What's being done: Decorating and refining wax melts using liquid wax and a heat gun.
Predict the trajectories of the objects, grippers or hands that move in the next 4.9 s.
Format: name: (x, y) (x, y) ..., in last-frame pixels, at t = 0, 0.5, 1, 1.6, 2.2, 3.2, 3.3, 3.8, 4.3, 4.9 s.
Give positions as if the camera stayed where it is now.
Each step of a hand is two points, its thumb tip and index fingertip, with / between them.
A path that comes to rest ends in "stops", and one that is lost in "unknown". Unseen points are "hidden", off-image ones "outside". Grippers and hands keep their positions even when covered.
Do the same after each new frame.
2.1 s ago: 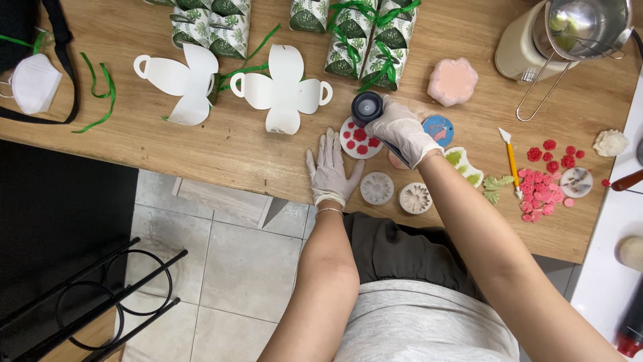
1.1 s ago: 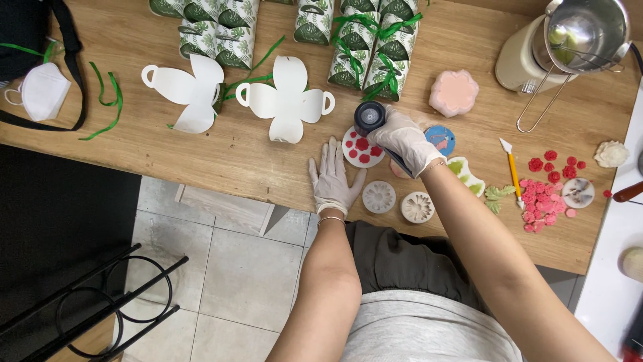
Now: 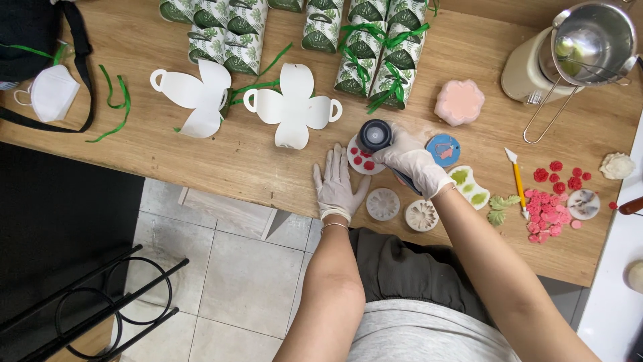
dark handheld heat gun: (375, 137) (379, 146) (378, 145) (379, 142) (381, 141) (381, 141) (381, 141) (381, 142) (381, 141) (387, 154)
right hand: (373, 159)/(377, 133) (376, 166)/(381, 136) (375, 165)/(383, 138) (377, 163)/(384, 134) (375, 162)/(377, 137) (372, 161)/(378, 134) (374, 161)/(382, 135) (373, 161)/(379, 137) (374, 161)/(379, 139) (377, 174)/(386, 146)

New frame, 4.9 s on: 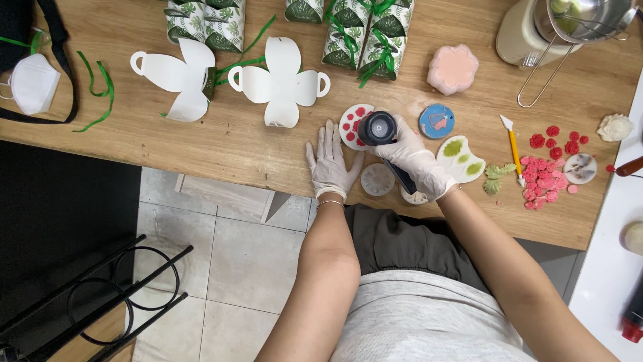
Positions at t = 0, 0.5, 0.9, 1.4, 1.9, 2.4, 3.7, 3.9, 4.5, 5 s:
dark handheld heat gun: (379, 129) (381, 134) (380, 135) (378, 135) (378, 134) (378, 134) (387, 125) (389, 114) (382, 114) (365, 110)
right hand: (369, 150)/(377, 120) (372, 155)/(380, 125) (371, 156)/(380, 126) (370, 155)/(378, 126) (370, 156)/(377, 122) (370, 155)/(377, 123) (374, 147)/(381, 124) (378, 137)/(385, 112) (373, 136)/(380, 107) (364, 132)/(368, 97)

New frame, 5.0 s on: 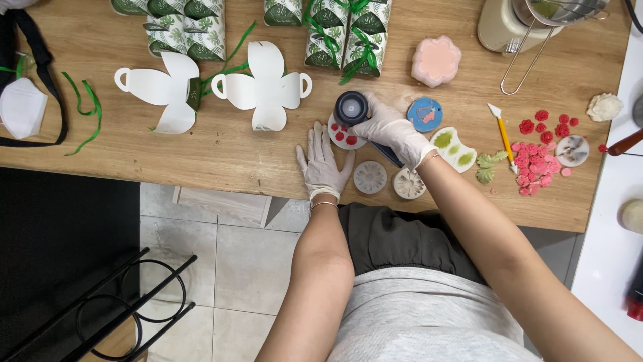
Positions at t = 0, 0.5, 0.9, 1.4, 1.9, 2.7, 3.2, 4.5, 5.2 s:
dark handheld heat gun: (351, 109) (345, 115) (340, 118) (341, 129) (345, 119) (354, 107) (354, 107) (376, 114) (371, 129)
right hand: (351, 131)/(353, 95) (347, 142)/(351, 99) (342, 140)/(344, 101) (347, 152)/(337, 111) (347, 145)/(348, 106) (355, 132)/(357, 101) (355, 132)/(356, 97) (369, 137)/(371, 109) (367, 148)/(372, 112)

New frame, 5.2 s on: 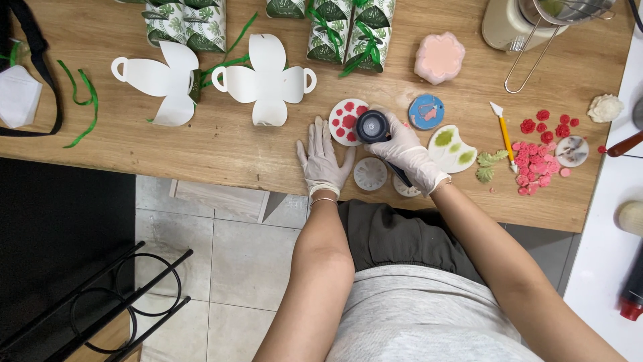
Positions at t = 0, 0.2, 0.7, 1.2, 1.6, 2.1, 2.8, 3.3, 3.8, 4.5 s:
dark handheld heat gun: (373, 128) (373, 130) (390, 133) (390, 135) (386, 137) (401, 138) (391, 135) (393, 134) (393, 134) (404, 130)
left hand: (354, 148)/(323, 119) (353, 149)/(322, 120) (347, 154)/(344, 126) (346, 151)/(354, 123) (343, 152)/(339, 117) (348, 119)/(332, 89) (353, 118)/(336, 87) (354, 118)/(338, 86) (353, 116)/(337, 86) (300, 102)/(310, 97)
right hand: (368, 147)/(373, 111) (366, 150)/(371, 112) (377, 152)/(390, 114) (381, 153)/(394, 112) (381, 156)/(392, 115) (389, 159)/(397, 124) (380, 156)/(391, 117) (381, 153)/(392, 116) (381, 153)/(390, 118) (391, 148)/(396, 127)

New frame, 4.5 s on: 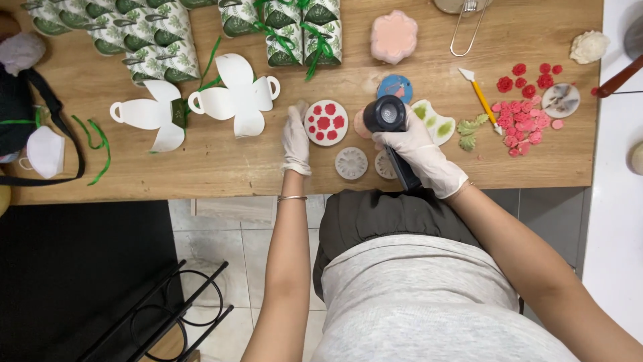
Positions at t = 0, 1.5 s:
left hand: (290, 108)/(303, 102) (329, 120)/(301, 104)

